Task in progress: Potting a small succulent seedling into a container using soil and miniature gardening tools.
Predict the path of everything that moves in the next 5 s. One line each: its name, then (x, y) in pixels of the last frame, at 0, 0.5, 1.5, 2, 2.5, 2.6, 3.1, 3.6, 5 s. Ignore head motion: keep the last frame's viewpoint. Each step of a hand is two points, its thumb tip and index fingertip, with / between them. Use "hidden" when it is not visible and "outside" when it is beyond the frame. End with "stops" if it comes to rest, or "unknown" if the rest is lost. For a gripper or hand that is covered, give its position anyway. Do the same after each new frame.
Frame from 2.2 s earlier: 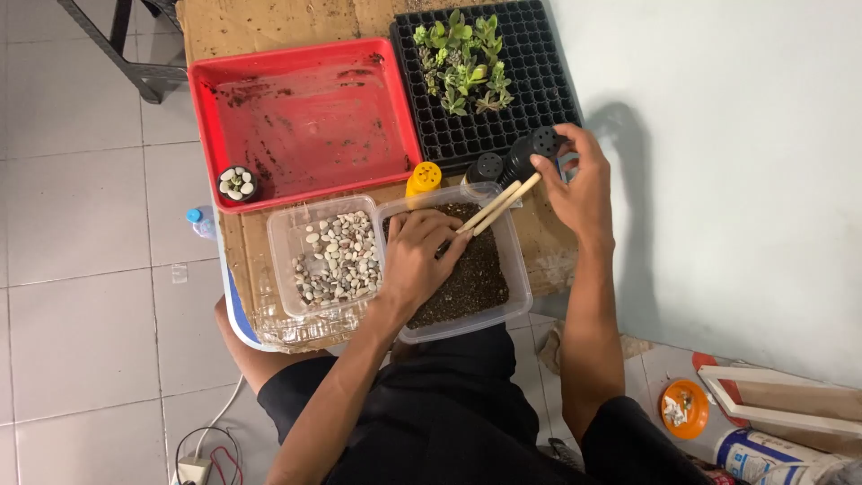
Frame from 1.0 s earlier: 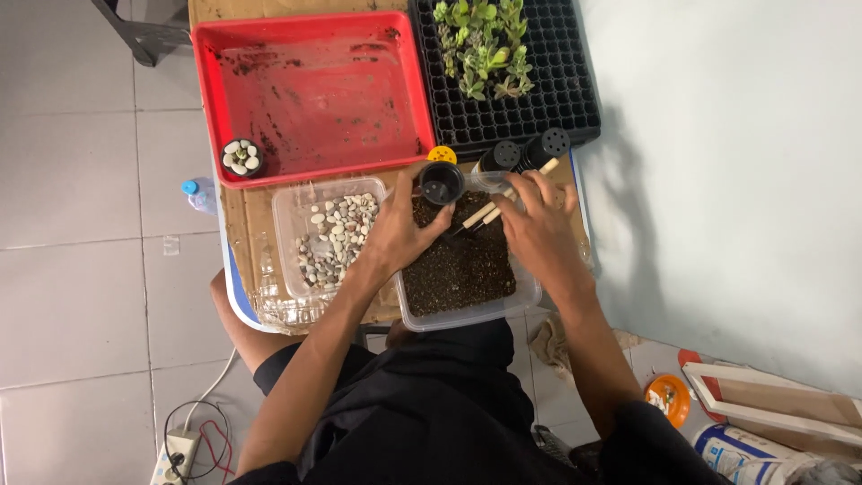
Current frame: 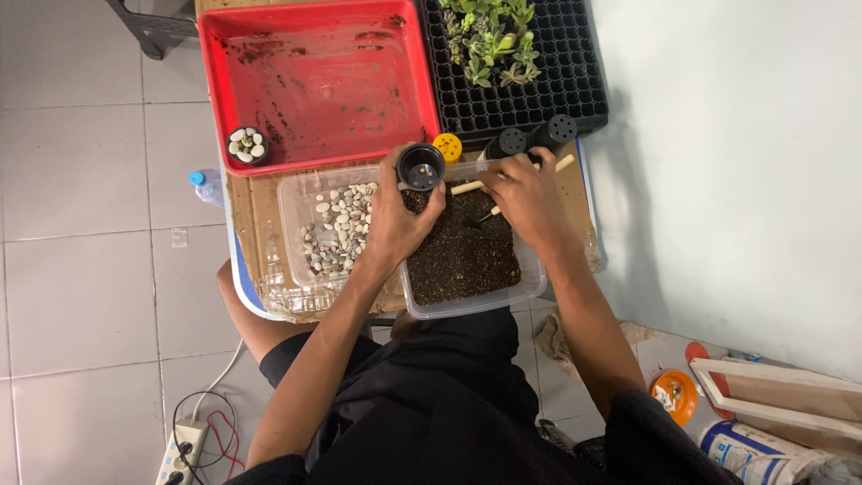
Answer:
small black plastic pot: (422, 168) (417, 178) (417, 179) (419, 179) (426, 191) (429, 193) (435, 203) (435, 204) (442, 242)
mini trowel with wooden handle: (519, 194) (526, 207) (506, 242) (524, 246) (505, 246) (506, 244) (519, 251) (520, 260) (510, 250)
left hand: (441, 187)/(411, 144) (435, 193)/(415, 153) (434, 196)/(414, 155) (436, 199)/(418, 157) (438, 209)/(424, 169) (437, 211)/(427, 171) (451, 216)/(439, 182) (452, 217)/(444, 186) (475, 253)/(465, 210)
right hand: (480, 186)/(482, 179) (515, 214)/(517, 207) (488, 242)/(490, 240) (514, 250)/(511, 250) (497, 248)/(493, 244) (498, 249)/(493, 246) (507, 253)/(503, 245) (508, 246)/(513, 249) (477, 235)/(475, 241)

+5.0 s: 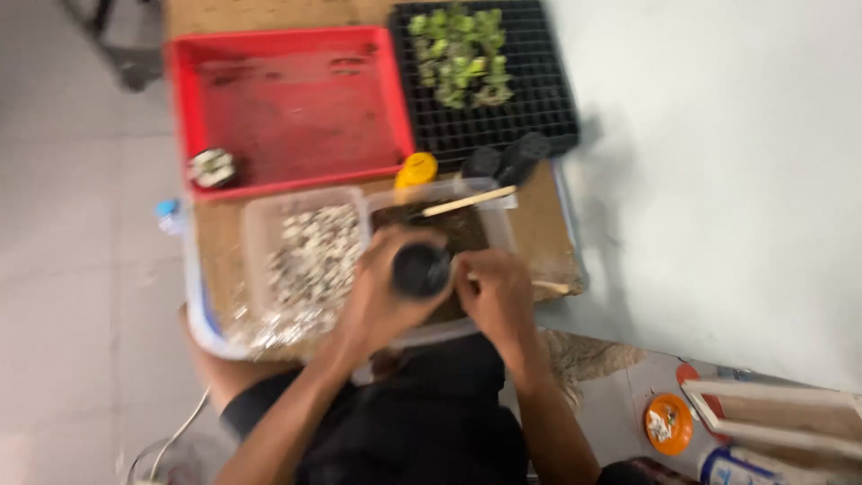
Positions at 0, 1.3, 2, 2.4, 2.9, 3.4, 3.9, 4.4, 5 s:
small black plastic pot: (420, 271) (405, 237) (382, 239) (392, 238) (392, 247) (403, 243) (420, 235) (427, 243) (441, 251)
mini trowel with wooden handle: (492, 279) (508, 292) (504, 290) (533, 255) (503, 254) (506, 262) (502, 272) (510, 272) (522, 244)
left hand: (453, 281)/(441, 239) (434, 236)/(421, 222) (415, 235)/(403, 228) (421, 237)/(407, 222) (419, 240)/(401, 224) (433, 246)/(397, 223) (425, 254)/(419, 213) (433, 257)/(424, 223) (448, 273)/(436, 230)
right hand: (459, 265)/(457, 272) (471, 268)/(469, 267) (501, 292)/(504, 287) (546, 265)/(524, 254) (494, 259)/(488, 256) (498, 265)/(497, 261) (505, 277)/(486, 279) (507, 276)/(496, 272) (526, 243)/(509, 239)

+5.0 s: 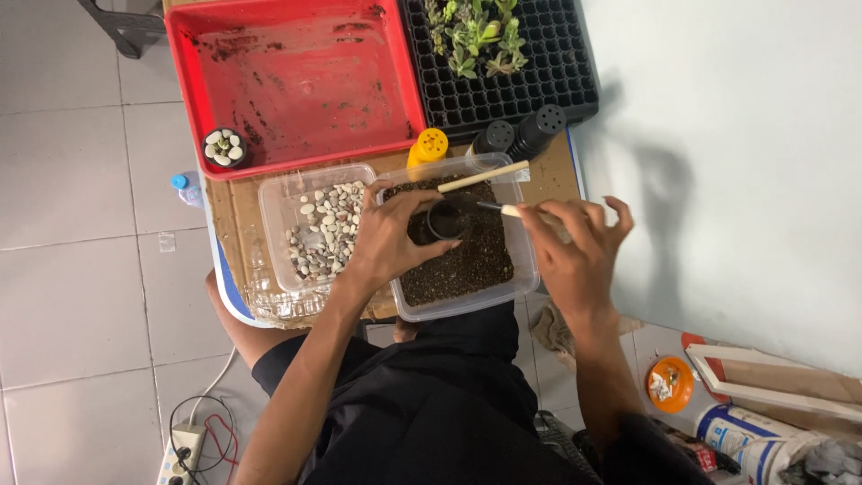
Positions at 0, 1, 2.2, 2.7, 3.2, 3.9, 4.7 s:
mini trowel with wooden handle: (531, 214) (506, 253) (532, 233) (494, 256) (546, 238) (549, 213) (506, 249)
left hand: (450, 244)/(437, 198) (450, 233)/(441, 187) (450, 237)/(443, 194) (448, 236)/(441, 190) (450, 238)/(440, 192) (451, 243)/(441, 190) (448, 233)/(429, 169)
right hand: (534, 212)/(517, 209) (501, 256)/(486, 254) (534, 238)/(520, 230) (486, 255)/(473, 250) (552, 240)/(542, 230) (558, 218)/(547, 208) (503, 255)/(489, 249)

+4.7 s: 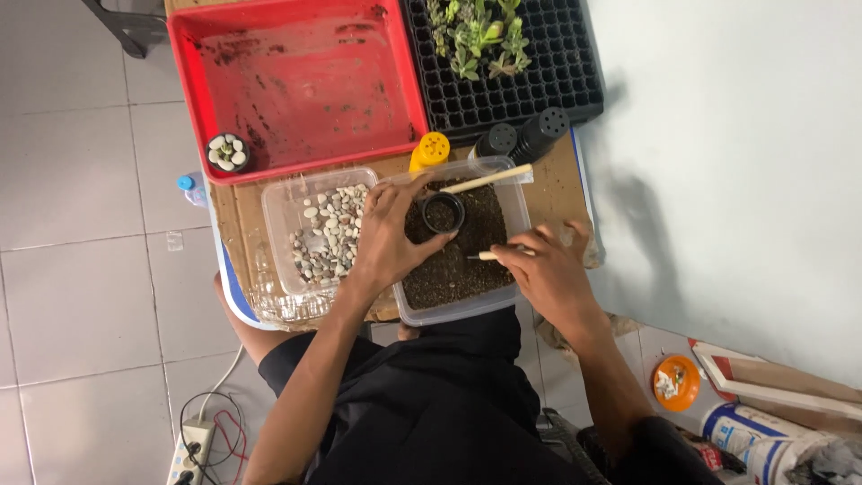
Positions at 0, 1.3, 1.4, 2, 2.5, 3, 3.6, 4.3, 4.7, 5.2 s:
small black plastic pot: (442, 214) (451, 231) (453, 233) (452, 231) (452, 228) (452, 231) (449, 231) (448, 233) (446, 228) (455, 231)
mini trowel with wooden handle: (509, 253) (534, 229) (537, 230) (555, 224) (547, 238) (540, 231) (527, 241) (529, 245) (559, 230) (501, 268)
left hand: (450, 237)/(431, 174) (462, 257)/(431, 176) (461, 257)/(434, 178) (460, 253)/(451, 205) (467, 248)/(448, 207) (469, 251)/(449, 209) (464, 247)/(449, 207) (467, 252)/(448, 210) (462, 247)/(441, 201) (466, 250)/(452, 202)
right hand: (507, 259)/(493, 253) (541, 233)/(535, 221) (544, 233)/(539, 221) (564, 226)/(557, 221) (554, 240)/(548, 234) (552, 230)/(541, 226) (541, 245)/(527, 239) (541, 250)/(530, 240) (565, 237)/(564, 226) (500, 270)/(509, 232)

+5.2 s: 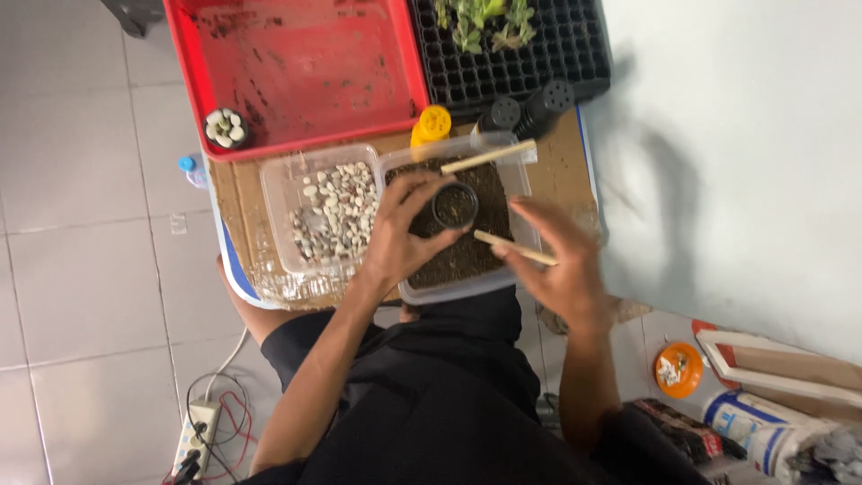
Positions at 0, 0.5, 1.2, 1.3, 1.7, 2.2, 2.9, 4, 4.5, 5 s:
small black plastic pot: (454, 206) (503, 206) (460, 216) (445, 201) (428, 192) (429, 199) (431, 195) (449, 211) stops
mini trowel with wooden handle: (501, 244) (501, 244) (501, 244) (495, 244) (505, 236) (541, 222) (506, 234) (533, 210) (530, 208) (533, 218)
left hand: (465, 226)/(451, 177) (465, 240)/(456, 181) (464, 241)/(459, 188) (453, 227)/(440, 174) (444, 212)/(426, 161) (456, 207)/(424, 173) (440, 211)/(425, 164) (460, 234)/(428, 155) (460, 232)/(439, 158) (455, 230)/(435, 159)
right hand: (499, 245)/(508, 206) (490, 230)/(518, 176) (468, 245)/(494, 190) (475, 245)/(487, 208) (493, 246)/(486, 234) (525, 231)/(514, 229) (481, 241)/(476, 240) (523, 204)/(513, 205) (512, 209)/(502, 207) (523, 215)/(512, 206)

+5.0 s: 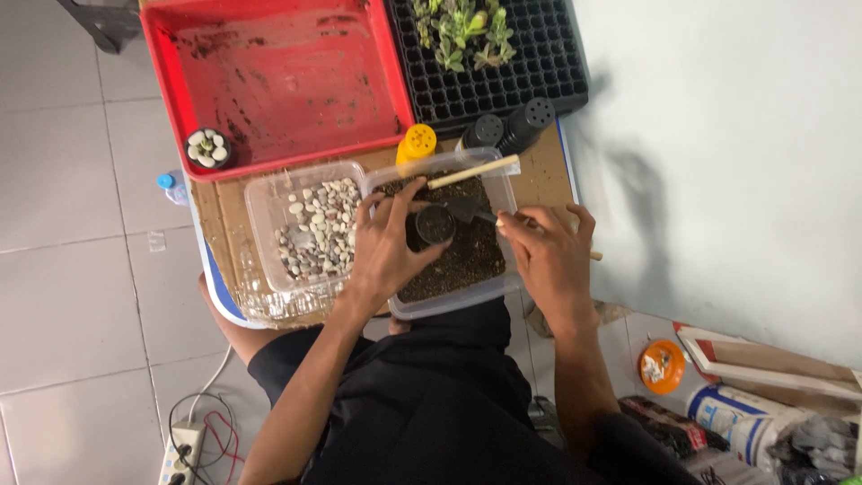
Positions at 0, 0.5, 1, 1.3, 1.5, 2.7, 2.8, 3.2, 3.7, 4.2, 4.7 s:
small black plastic pot: (434, 225) (450, 238) (451, 231) (452, 218) (448, 216) (467, 234) (459, 241) (444, 229) (437, 222) stops
mini trowel with wooden handle: (520, 230) (507, 268) stops
left hand: (444, 245)/(422, 176) (447, 263)/(444, 213) (439, 278)/(417, 201) (440, 287)/(417, 198) (448, 280)/(416, 196) (457, 268)/(447, 200) (447, 257)/(450, 207) (456, 255)/(438, 208) (449, 246)/(421, 206) stops
right hand: (509, 228)/(499, 219) (439, 274)/(464, 208) (437, 245)/(470, 196) (434, 235)/(470, 184) (428, 233)/(464, 179) (450, 253)/(486, 199) (442, 262)/(478, 209) (505, 134)/(507, 129) (450, 86)/(439, 51) (459, 56)/(457, 45) (465, 61)/(463, 43)

